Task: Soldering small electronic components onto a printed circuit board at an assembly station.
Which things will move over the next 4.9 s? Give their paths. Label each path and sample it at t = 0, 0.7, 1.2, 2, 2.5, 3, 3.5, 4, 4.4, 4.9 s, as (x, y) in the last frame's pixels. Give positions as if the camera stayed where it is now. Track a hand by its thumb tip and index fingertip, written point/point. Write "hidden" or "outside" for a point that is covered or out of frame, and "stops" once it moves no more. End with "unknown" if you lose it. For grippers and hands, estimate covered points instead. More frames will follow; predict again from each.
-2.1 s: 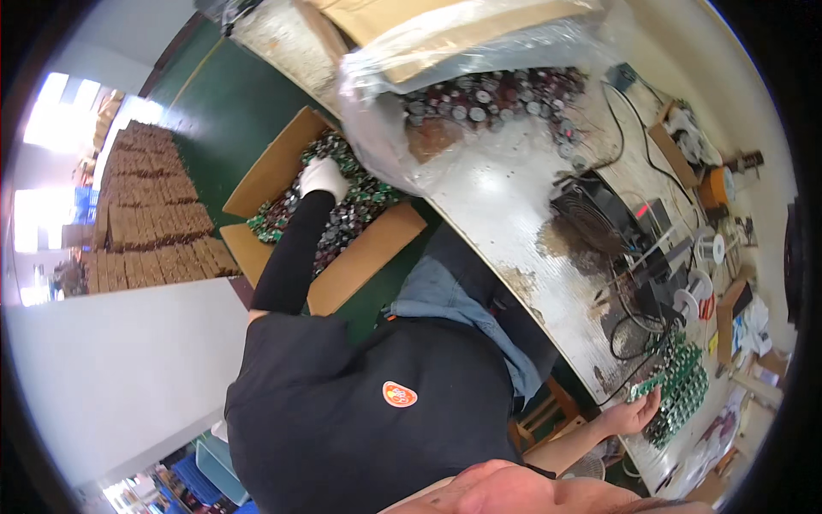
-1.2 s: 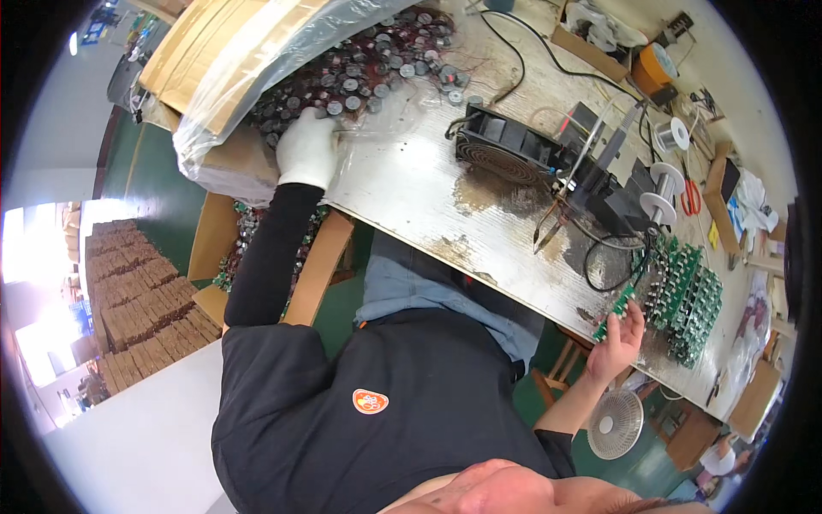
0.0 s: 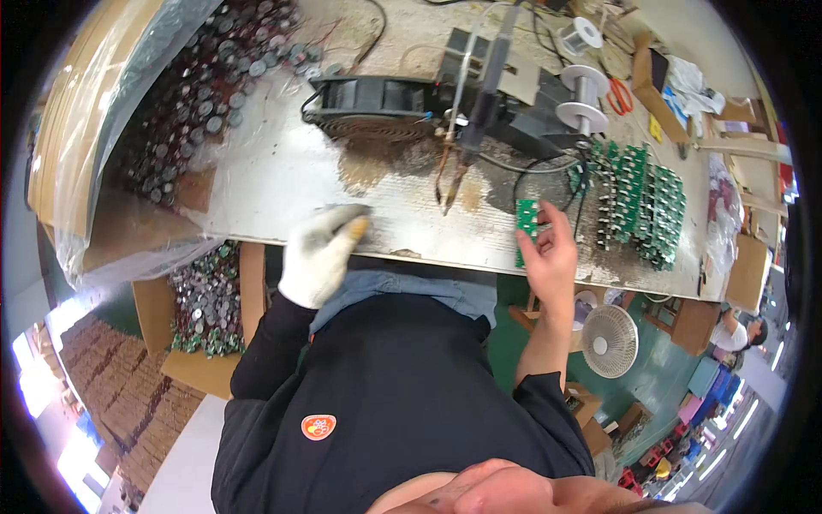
green circuit board strip: (527, 231) (443, 248) (447, 243) (445, 244) (444, 248) stops
round silver component with wires: (356, 212) hidden hidden hidden hidden hidden hidden hidden (365, 208) (372, 208)
left hand: (361, 223)/(364, 212) (421, 220)/(420, 227) (419, 208)/(418, 217) (416, 213)/(418, 222) (419, 221)/(420, 228) (420, 219)/(419, 226) (417, 217)/(420, 225) (405, 221)/(404, 216) (427, 225)/(426, 219) (432, 224)/(431, 223)
right hand: (522, 235)/(540, 206) (446, 248)/(457, 218) stops

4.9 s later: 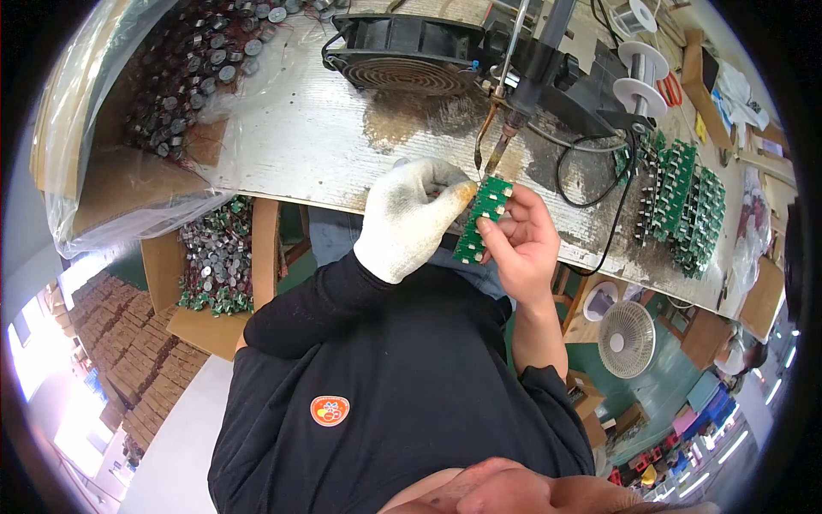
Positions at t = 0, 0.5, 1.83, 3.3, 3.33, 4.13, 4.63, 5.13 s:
green circuit board strip: (483, 220) (472, 214) (508, 186) (500, 187) (500, 186) (485, 194) stops
round silver component with wires: (401, 164) (388, 156) (415, 131) stops
left hand: (467, 190)/(465, 189) (454, 189)/(449, 182) (310, 97)/(303, 91) (359, 144)/(362, 143) (370, 151)/(370, 147) (463, 190)/(458, 195) stops
right hand: (483, 224)/(499, 187) (474, 219)/(490, 185) (503, 198)/(524, 161) (491, 214)/(523, 163) (490, 214)/(521, 163) (477, 221)/(506, 164) stops

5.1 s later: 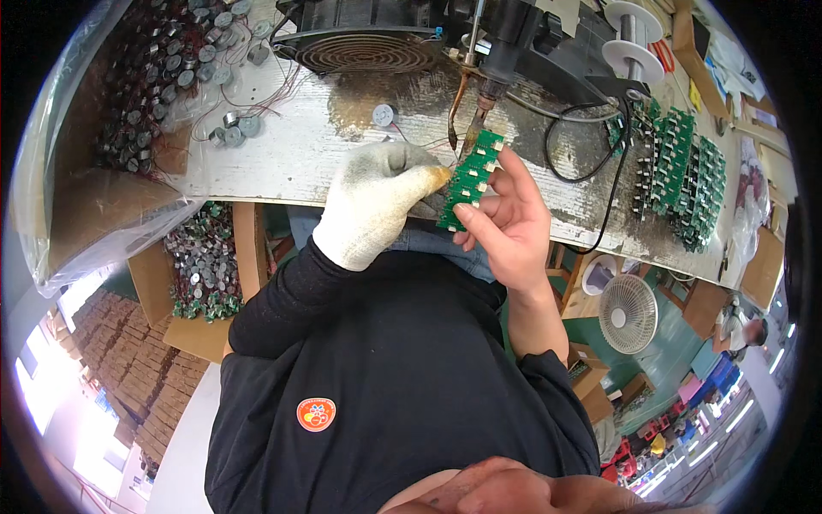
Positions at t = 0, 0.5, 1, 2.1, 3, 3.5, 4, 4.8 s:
green circuit board strip: (470, 181) (468, 183) (466, 185) (467, 188) (470, 189) (475, 179) (478, 157) (476, 161)
round silver component with wires: hidden hidden (390, 143) hidden hidden (369, 113) stops
left hand: (440, 169)/(444, 175) (440, 174)/(445, 182) (437, 177)/(445, 180) (444, 178)/(445, 181) (449, 176)/(452, 184) (407, 190)/(402, 149) (288, 104)/(275, 88) (272, 124)/(272, 105)
right hand: (464, 211)/(492, 144) (462, 212)/(490, 147) (460, 215)/(489, 149) (464, 218)/(488, 152) (466, 218)/(491, 153) (469, 207)/(497, 147) (473, 185)/(497, 137) (471, 185)/(496, 135)

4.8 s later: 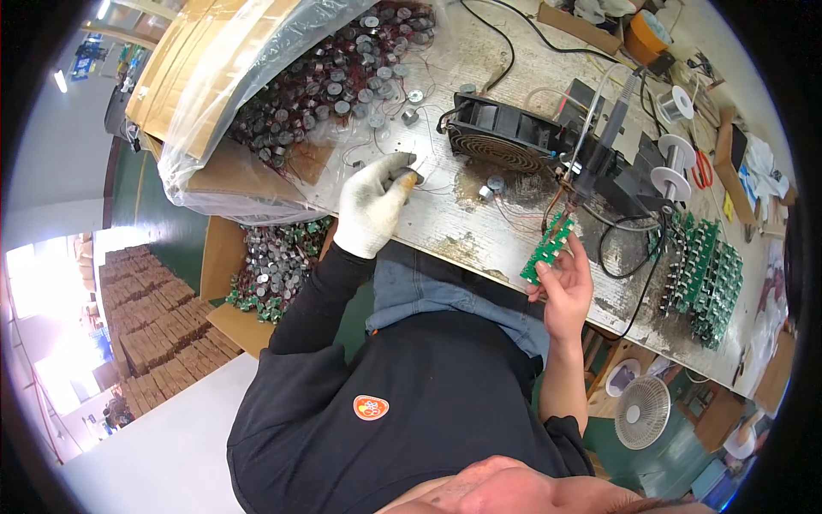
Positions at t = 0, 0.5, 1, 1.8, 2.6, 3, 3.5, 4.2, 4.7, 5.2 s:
round silver component with wires: hidden hidden hidden (364, 123) (449, 204) (475, 219) (478, 217) stops
left hand: (411, 176)/(412, 162) (415, 176)/(407, 154) (401, 163)/(389, 146) (331, 103)/(338, 97) (483, 245)/(483, 237) (522, 255)/(518, 258) (527, 249)/(526, 255) (524, 253)/(524, 260) (525, 245)/(525, 251) (525, 242)/(525, 249)

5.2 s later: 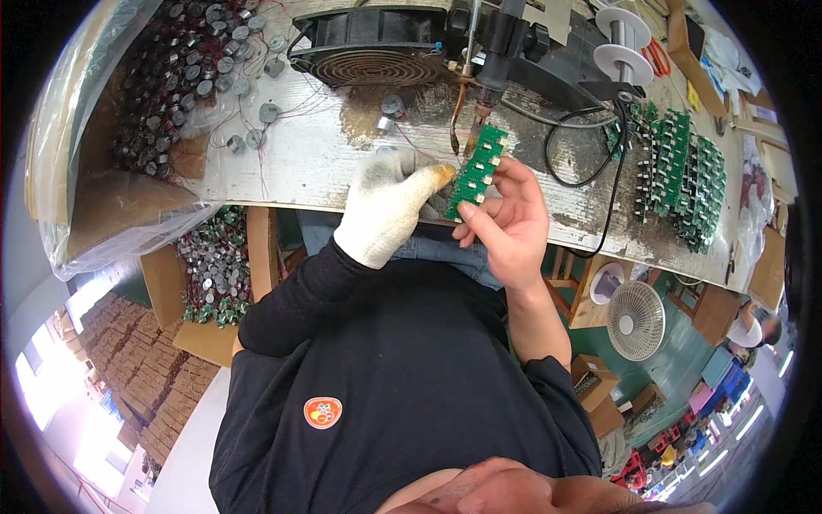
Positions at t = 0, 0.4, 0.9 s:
left hand: (443, 168)/(447, 176) (416, 183)/(405, 165) (316, 114)/(307, 104)
right hand: (467, 210)/(489, 161) (473, 204)/(496, 161) (479, 195)/(497, 155)

